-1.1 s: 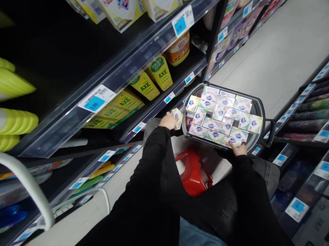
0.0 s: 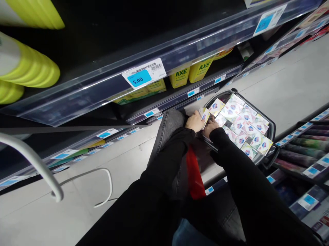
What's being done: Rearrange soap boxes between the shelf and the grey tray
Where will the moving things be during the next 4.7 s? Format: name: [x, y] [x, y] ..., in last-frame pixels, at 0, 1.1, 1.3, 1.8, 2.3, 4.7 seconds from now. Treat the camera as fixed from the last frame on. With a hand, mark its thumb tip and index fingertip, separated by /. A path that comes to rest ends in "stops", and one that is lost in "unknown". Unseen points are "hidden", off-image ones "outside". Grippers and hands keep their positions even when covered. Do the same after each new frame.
yellow and white soap box: [204, 116] [211, 120] [209, 121] [209, 121] [207, 118] [211, 119]
left hand: [203, 119]/[198, 116] [211, 124]/[206, 120] [205, 128]/[204, 125] [206, 127]/[206, 124] [198, 119]/[196, 117] [210, 116]/[212, 116]
right hand: [202, 130]/[204, 128] [224, 156]/[220, 155] [225, 155]/[220, 154] [221, 148]/[217, 145] [202, 131]/[201, 127] [255, 155]/[251, 152]

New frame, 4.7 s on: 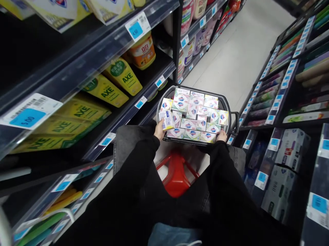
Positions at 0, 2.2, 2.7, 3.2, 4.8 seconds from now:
yellow and white soap box: [167, 120] [165, 128] [164, 131] [167, 136] [222, 129]
left hand: [163, 118]/[167, 116] [162, 127]/[166, 126] [161, 129]/[163, 125] [166, 133]/[167, 131] [167, 129]/[167, 125]
right hand: [222, 130]/[220, 129] [207, 137]/[212, 137] [202, 141]/[212, 135] [202, 142]/[204, 140] [218, 132]/[226, 131]

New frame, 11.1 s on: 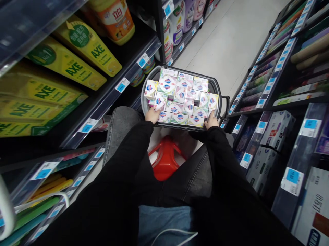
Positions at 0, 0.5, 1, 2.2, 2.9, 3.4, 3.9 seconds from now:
left hand: [160, 109]/[157, 107] [160, 109]/[156, 107] [160, 110]/[156, 107] [161, 110]/[155, 107] [163, 125]/[153, 116] [164, 124]/[154, 115] [166, 124]/[156, 114]
right hand: [206, 122]/[213, 111] [206, 120]/[211, 110] [208, 121]/[213, 110] [205, 118]/[206, 112] [195, 128]/[203, 123] [198, 128]/[203, 123] [197, 128]/[203, 126]

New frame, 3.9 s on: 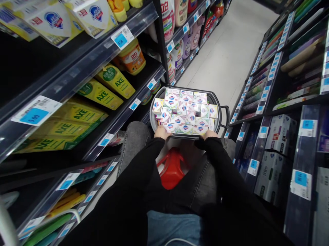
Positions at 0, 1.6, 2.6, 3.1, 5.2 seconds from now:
left hand: [172, 134]/[163, 126] [169, 134]/[163, 126] [170, 134]/[163, 125] [170, 134]/[163, 125] [165, 156]/[163, 153]
right hand: [201, 137]/[206, 135] [212, 121]/[211, 120] [209, 129]/[211, 124] [207, 127]/[212, 126] unknown

